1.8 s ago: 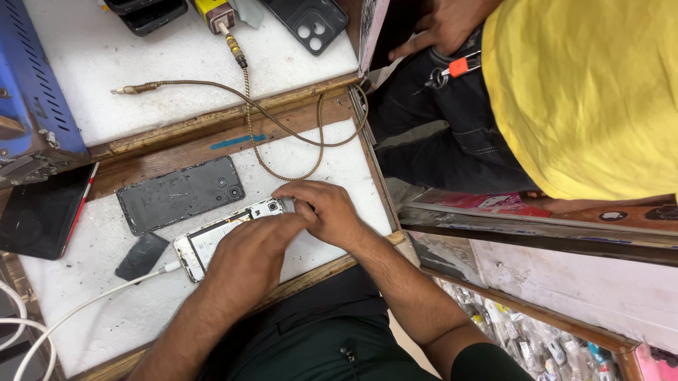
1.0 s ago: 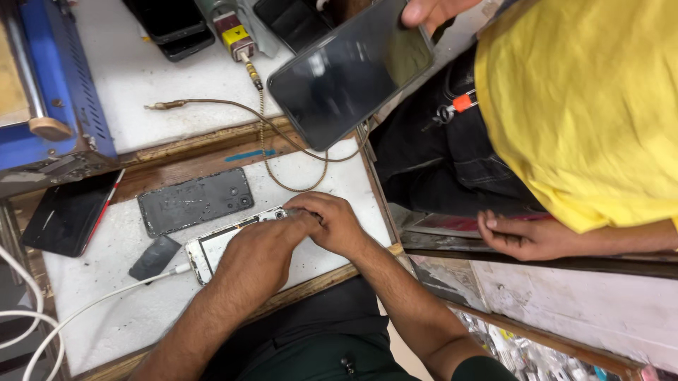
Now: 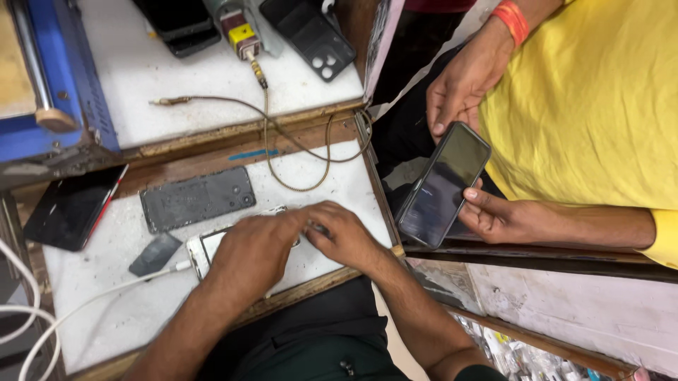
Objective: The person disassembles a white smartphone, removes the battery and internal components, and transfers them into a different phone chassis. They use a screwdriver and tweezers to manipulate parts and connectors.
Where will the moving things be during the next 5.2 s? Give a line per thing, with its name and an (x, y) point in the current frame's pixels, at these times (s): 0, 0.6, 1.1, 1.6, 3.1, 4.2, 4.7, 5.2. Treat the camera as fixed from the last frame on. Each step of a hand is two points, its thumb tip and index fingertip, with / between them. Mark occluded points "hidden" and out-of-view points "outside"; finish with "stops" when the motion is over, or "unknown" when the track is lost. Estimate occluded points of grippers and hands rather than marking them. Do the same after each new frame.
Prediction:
red precision screwdriver: hidden (227, 227) (166, 225) (204, 237) (244, 225) hidden hidden hidden
left hand: (293, 235)/(304, 214) (247, 225)/(218, 205) (183, 219)/(142, 208) (221, 230)/(193, 212) (260, 226)/(239, 199) (268, 241)/(288, 224) (259, 230)/(282, 210) (264, 231)/(287, 212)
right hand: (308, 233)/(299, 217) (309, 239)/(304, 226) (220, 224)/(219, 212) (287, 212)/(275, 196) (282, 244)/(277, 207) (289, 239)/(280, 213) (287, 236)/(286, 227) (284, 237)/(281, 226)

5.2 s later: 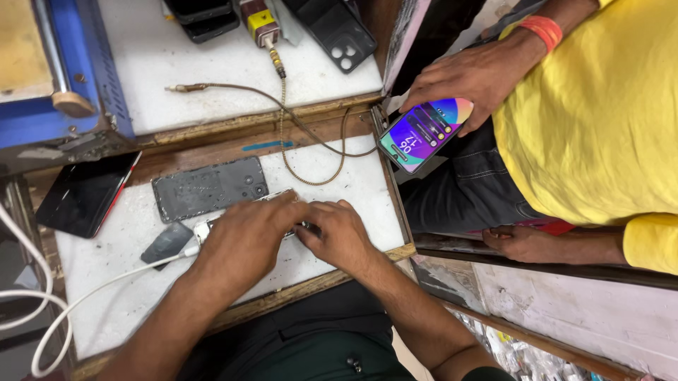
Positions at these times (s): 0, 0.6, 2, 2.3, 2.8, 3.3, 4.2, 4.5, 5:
red precision screwdriver: hidden (247, 219) hidden hidden hidden hidden (273, 230) (235, 231) (152, 234)
left hand: (280, 225)/(304, 207) (268, 221)/(245, 200) (288, 236)/(281, 215) (277, 235)/(290, 216) (273, 246)/(297, 219) (280, 244)/(302, 221) (285, 236)/(271, 213) (252, 231)/(226, 212) (173, 226)/(135, 221)
right hand: (298, 231)/(295, 220) (290, 234)/(290, 220) (316, 227)/(299, 215) (317, 229)/(298, 220) (316, 236)/(305, 233) (318, 235)/(309, 235) (303, 235)/(297, 225) (275, 237)/(275, 220) (255, 200)/(236, 191)

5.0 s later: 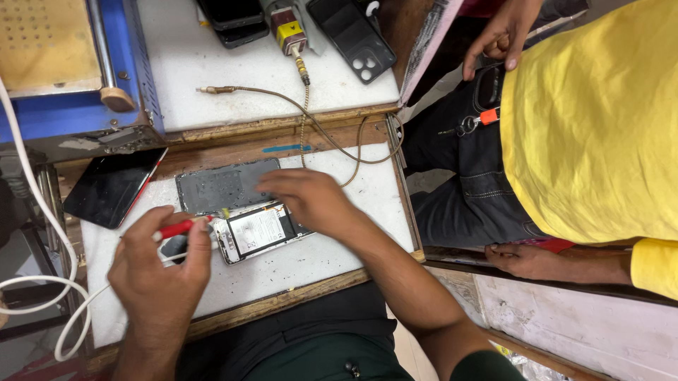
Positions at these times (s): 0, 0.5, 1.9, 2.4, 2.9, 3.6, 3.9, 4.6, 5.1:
red precision screwdriver: (185, 225) (296, 226) hidden hidden hidden (308, 213) (279, 211) (223, 221) (223, 248)
left hand: (203, 218)/(171, 211) (308, 228)/(298, 201) (329, 234)/(340, 227) (328, 234)/(352, 221) (320, 235)/(347, 221) (321, 219)/(309, 201) (289, 205)/(269, 192) (225, 212)/(211, 202) (240, 234)/(236, 222)
right hand: (277, 199)/(259, 190) (336, 225)/(320, 216) (331, 229)/(323, 217) (328, 235)/(319, 219) (334, 233)/(322, 220) (334, 228)/(318, 214) (331, 229)/(318, 219) (296, 230)/(295, 226) (255, 230)/(250, 224)

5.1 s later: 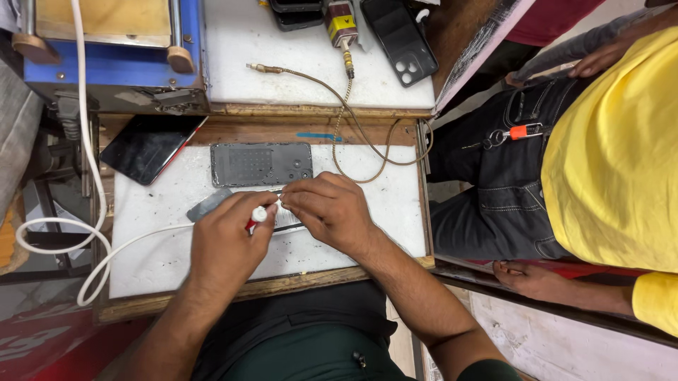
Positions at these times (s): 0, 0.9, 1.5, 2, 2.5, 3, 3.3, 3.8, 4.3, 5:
white smartphone with open back: (282, 215) (282, 215) (282, 215) (296, 221) (299, 229) stops
red precision screwdriver: (255, 219) (236, 210) (234, 242) (240, 251) (210, 227) (223, 210) (231, 204) (198, 192) (194, 190) (165, 188)
white charging cable: (127, 242) (127, 242) (127, 242) (127, 242) (127, 242) (127, 242) (127, 242) (127, 242) (127, 242) (142, 247)
left hand: (274, 209)/(272, 196) (245, 206)/(242, 196) (244, 245)/(233, 220) (254, 244)/(245, 223) (228, 218)/(204, 214) (242, 205)/(228, 198) (251, 200)/(237, 192) (218, 187)/(205, 165) (190, 194)/(194, 185) (245, 243)/(243, 225)
right hand: (287, 208)/(285, 200) (286, 203)/(287, 199) (343, 179)/(330, 169) (355, 201)/(338, 187) (362, 200)/(345, 192) (345, 204)/(340, 195) (340, 206)/(337, 200) stops

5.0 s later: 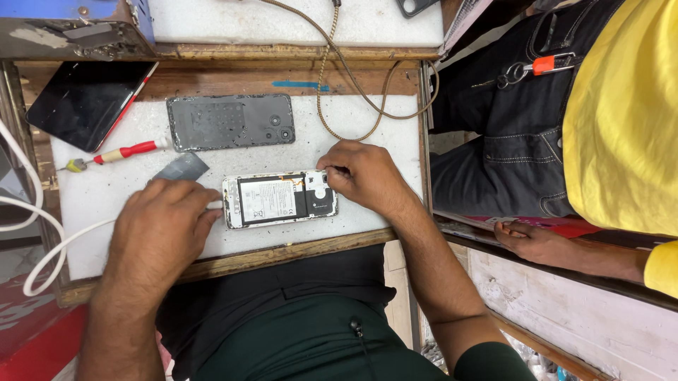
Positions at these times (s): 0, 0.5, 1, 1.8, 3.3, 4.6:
white charging cable: (93, 226) (111, 212) outside stops
left hand: (217, 217)/(213, 196) (218, 211)/(215, 199) (255, 236)/(257, 186) (249, 235)/(231, 197) (248, 237)/(231, 201) (237, 196)/(238, 188)
right hand: (331, 173)/(323, 167) (329, 173)/(323, 167) (330, 172)/(324, 166) (315, 169)/(310, 161) (275, 139)/(274, 128) (322, 188)/(319, 171)

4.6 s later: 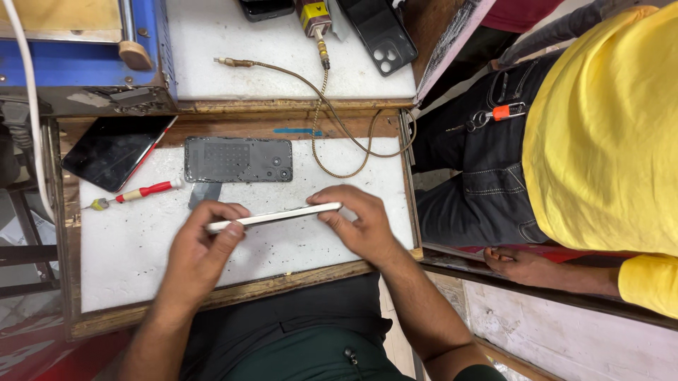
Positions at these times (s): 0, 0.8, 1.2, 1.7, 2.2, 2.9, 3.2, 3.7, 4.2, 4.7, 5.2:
white smartphone with open back: (275, 217) (270, 221) (270, 221) (289, 209) (310, 202) (270, 221) (271, 217) (211, 188) (218, 165) (197, 170) (210, 183)
left hand: (244, 224)/(243, 218) (149, 113)/(125, 104) (144, 111)/(123, 107) (282, 204)/(301, 183) (303, 207)/(315, 189) (275, 166)/(271, 159) (113, 106)/(60, 106) (219, 201)/(210, 180) (227, 171)/(216, 153) (205, 178)/(197, 156) (212, 180)/(200, 154)
right hand: (318, 216)/(315, 201) (308, 214)/(303, 204) (309, 212)/(303, 203) (308, 212)/(305, 201) (309, 213)/(306, 196) (310, 212)/(304, 203) (312, 204)/(309, 200) (283, 209)/(265, 207) (274, 185)/(277, 186) (288, 166)/(286, 157) (261, 228)/(248, 210)

